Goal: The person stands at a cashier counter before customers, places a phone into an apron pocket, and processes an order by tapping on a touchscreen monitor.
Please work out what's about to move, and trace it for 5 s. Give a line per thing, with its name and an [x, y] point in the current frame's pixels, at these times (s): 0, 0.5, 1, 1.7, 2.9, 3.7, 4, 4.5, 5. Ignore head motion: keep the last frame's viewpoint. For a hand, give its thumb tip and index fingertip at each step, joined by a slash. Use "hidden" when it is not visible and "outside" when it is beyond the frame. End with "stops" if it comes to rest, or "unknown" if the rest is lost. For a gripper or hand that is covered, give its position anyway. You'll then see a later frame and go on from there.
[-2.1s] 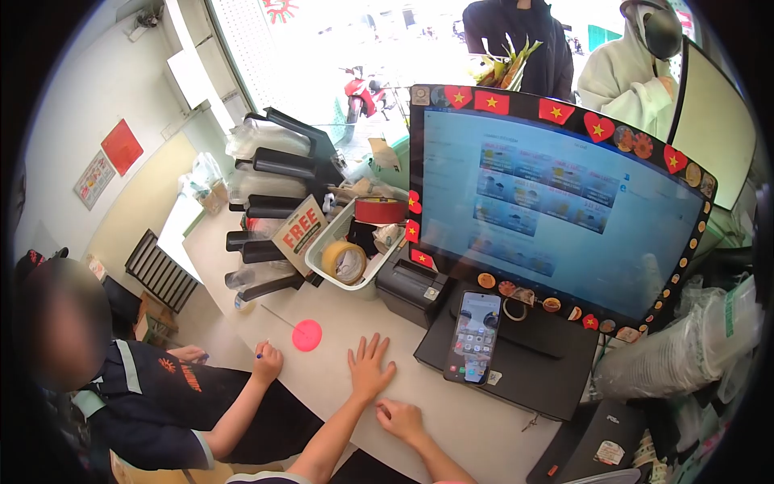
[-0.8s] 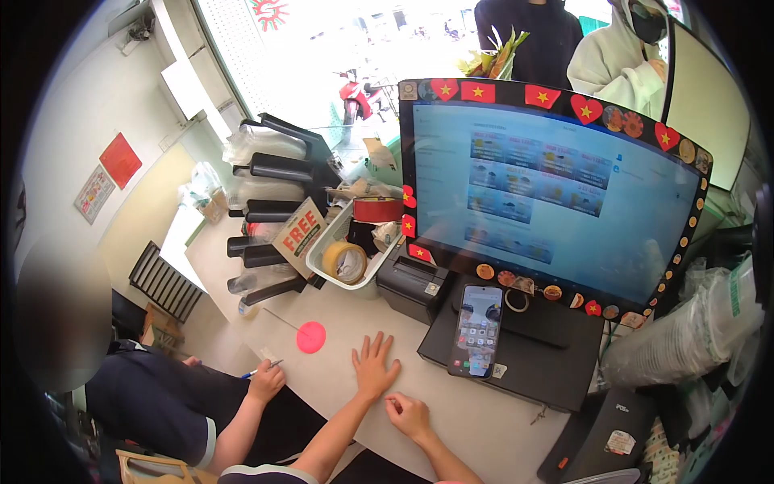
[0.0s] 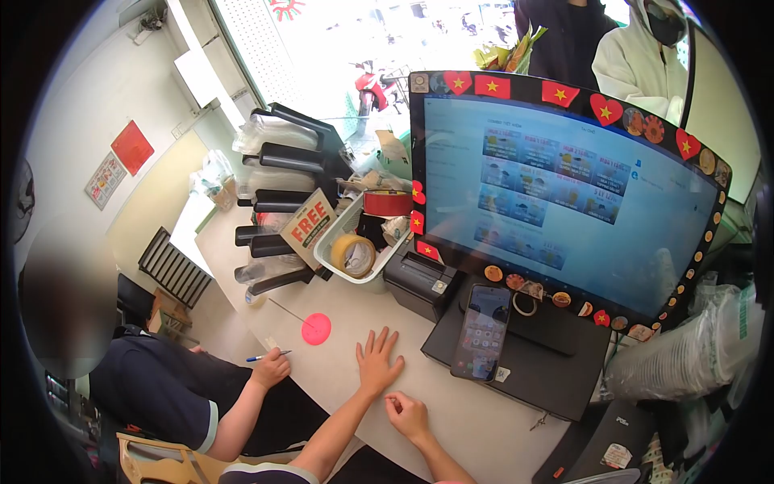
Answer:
right hand: [387, 400]/[388, 397] [389, 398]/[390, 396] [391, 395]/[391, 395] [395, 394]/[393, 391] [343, 374]/[352, 352] [337, 418]/[330, 406] [337, 414]/[330, 401] outside/[232, 463] outside/[233, 457]

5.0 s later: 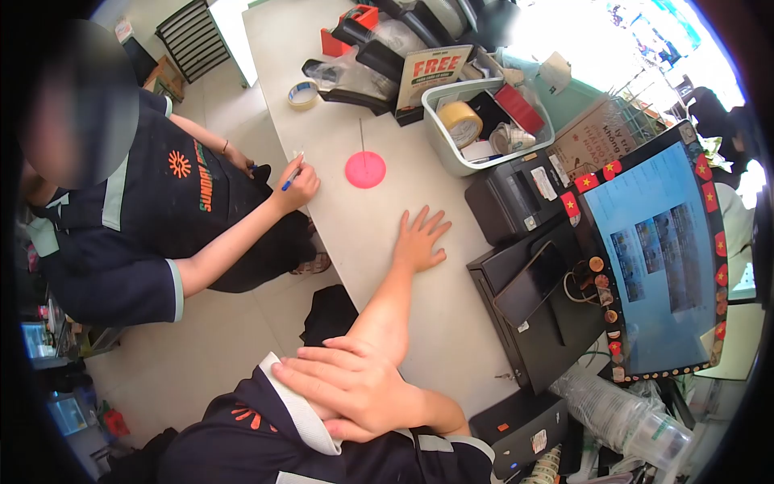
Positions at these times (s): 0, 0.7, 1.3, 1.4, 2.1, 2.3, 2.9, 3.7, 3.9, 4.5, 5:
right hand: [321, 424]/[284, 364] [398, 273]/[383, 274] [328, 413]/[304, 362] [323, 432]/[286, 378] [285, 366]/[303, 361] [284, 364]/[302, 357] [318, 411]/[287, 365] [307, 399]/[300, 365] [299, 370]/[289, 345] [329, 383]/[316, 370] [322, 376]/[306, 361]

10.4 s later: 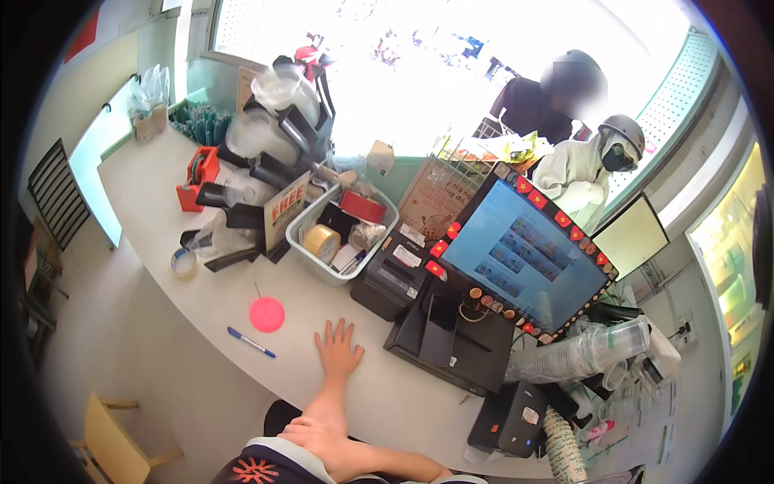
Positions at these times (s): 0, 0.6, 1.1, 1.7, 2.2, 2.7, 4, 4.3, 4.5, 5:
right hand: [299, 476]/[269, 447] [265, 465]/[247, 428] [266, 455]/[255, 418] [264, 459]/[252, 419] [276, 460]/[263, 416] [305, 458]/[283, 418] [332, 473]/[294, 441] [334, 471]/[299, 439] [336, 465]/[303, 437] [339, 466]/[309, 433]

